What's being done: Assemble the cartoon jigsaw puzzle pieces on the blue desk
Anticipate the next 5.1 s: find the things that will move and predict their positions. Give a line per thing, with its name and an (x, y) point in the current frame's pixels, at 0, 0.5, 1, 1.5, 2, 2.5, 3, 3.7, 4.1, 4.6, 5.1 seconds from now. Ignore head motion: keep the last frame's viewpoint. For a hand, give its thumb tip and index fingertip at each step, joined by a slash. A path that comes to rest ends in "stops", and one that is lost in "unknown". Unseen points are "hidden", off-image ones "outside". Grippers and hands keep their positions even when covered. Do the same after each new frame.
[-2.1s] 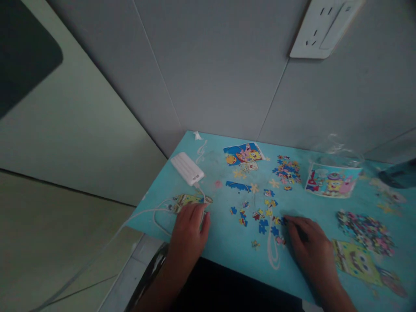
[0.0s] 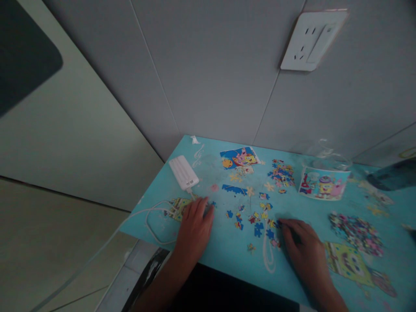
blue patterned puzzle piece: (213, 205) (221, 205) (223, 205) (225, 192) (224, 192) (224, 192) (224, 191) (223, 189) (224, 189) (225, 190) (226, 192)
left hand: (210, 216)/(215, 207) (222, 210)/(221, 204) (224, 209)/(225, 204) (224, 196)/(227, 193) (223, 196)/(227, 190) (224, 197)/(225, 190) (223, 196)/(225, 191) (221, 192)/(225, 190) (221, 193)/(227, 188) (222, 193)/(229, 188) (224, 194)/(230, 190)

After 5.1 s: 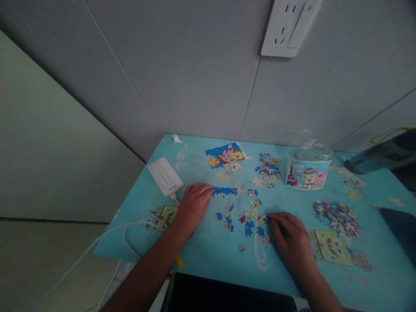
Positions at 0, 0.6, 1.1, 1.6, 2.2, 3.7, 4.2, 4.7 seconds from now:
left hand: (212, 196)/(218, 191) (212, 196)/(217, 191) (209, 195)/(216, 189) (209, 196)/(217, 190) (209, 196)/(216, 191) (208, 202)/(218, 196) (205, 224)/(216, 218) (208, 226)/(218, 221)
right hand: (273, 222)/(268, 216) (274, 222)/(268, 215) (274, 222)/(268, 216) (280, 220)/(274, 214) (279, 221)/(273, 215) (249, 251)/(244, 244) (245, 239)/(240, 232) (264, 182)/(259, 178)

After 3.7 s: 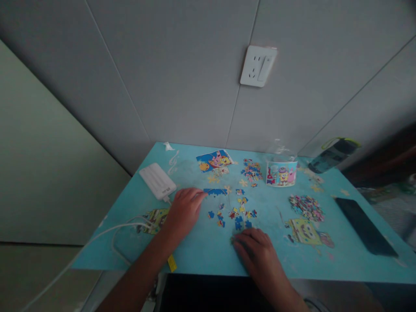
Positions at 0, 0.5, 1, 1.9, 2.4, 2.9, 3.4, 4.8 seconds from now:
left hand: (201, 201)/(210, 194) (198, 222)/(209, 216) (201, 224)/(210, 218) (199, 226)/(207, 216) (198, 228)/(207, 216) (200, 229)/(207, 217) (200, 228)/(208, 217) (202, 225)/(210, 215)
right hand: (240, 242)/(235, 237) (236, 232)/(231, 227) (249, 179)/(245, 177) (252, 190)/(248, 189) (257, 189)/(253, 188) (258, 211)/(254, 208) (259, 214)/(253, 209) (252, 210)/(255, 209)

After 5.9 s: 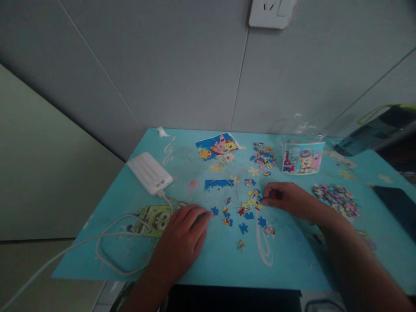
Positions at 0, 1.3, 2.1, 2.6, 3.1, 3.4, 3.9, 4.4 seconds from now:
right hand: (264, 201)/(267, 201) (273, 179)/(292, 192) (271, 178)/(288, 191) (270, 178)/(286, 192) (270, 179)/(284, 193) (248, 238)/(256, 231) (240, 245)/(243, 241) (243, 255)/(245, 248)

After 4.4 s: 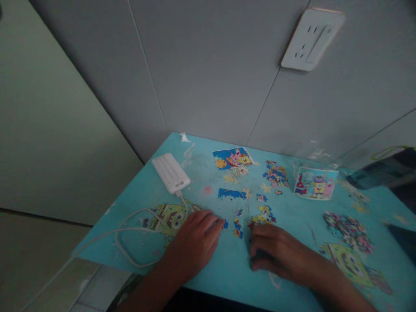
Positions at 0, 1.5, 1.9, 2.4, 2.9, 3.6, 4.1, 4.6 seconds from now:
green and yellow puzzle piece: (252, 261) (237, 217) (218, 205) (216, 204) (220, 205) (221, 203) stops
left hand: (219, 235)/(226, 223) (214, 229)/(222, 222) (209, 222)/(216, 213) (210, 225)/(219, 210) (210, 226)/(222, 208) (210, 227)/(225, 208) (212, 227)/(225, 208) (216, 226)/(226, 206)
right hand: (253, 269)/(254, 263) (241, 222)/(241, 223) (224, 207)/(219, 210) (234, 202)/(225, 201) (244, 219)/(235, 215) (243, 222)/(236, 218) (249, 218)/(240, 213) (260, 211)/(251, 205)

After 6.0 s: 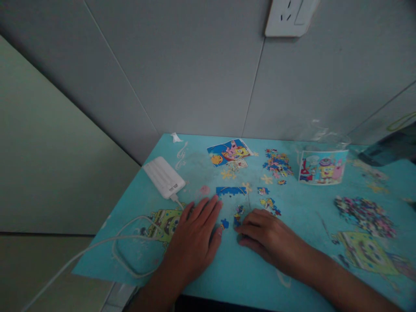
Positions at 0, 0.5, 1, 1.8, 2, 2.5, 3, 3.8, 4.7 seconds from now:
blue and yellow puzzle piece: (239, 231) (240, 232) (243, 234) (239, 234) (238, 237) (237, 238) (237, 240) (237, 244) (234, 246)
left hand: (219, 227)/(225, 204) (219, 227)/(224, 204) (221, 227)/(224, 204) (219, 229)/(222, 204) (219, 229)/(222, 205) (218, 229)/(223, 207) (218, 229)/(223, 207) (214, 231)/(224, 220) (226, 264)/(238, 256)
right hand: (241, 242)/(236, 236) (243, 238)/(236, 227) (245, 232)/(236, 223) (243, 242)/(238, 235) (241, 244)/(236, 238) (238, 245)/(237, 238) (239, 249)/(238, 243) (261, 215)/(257, 214) (277, 190)/(274, 190)

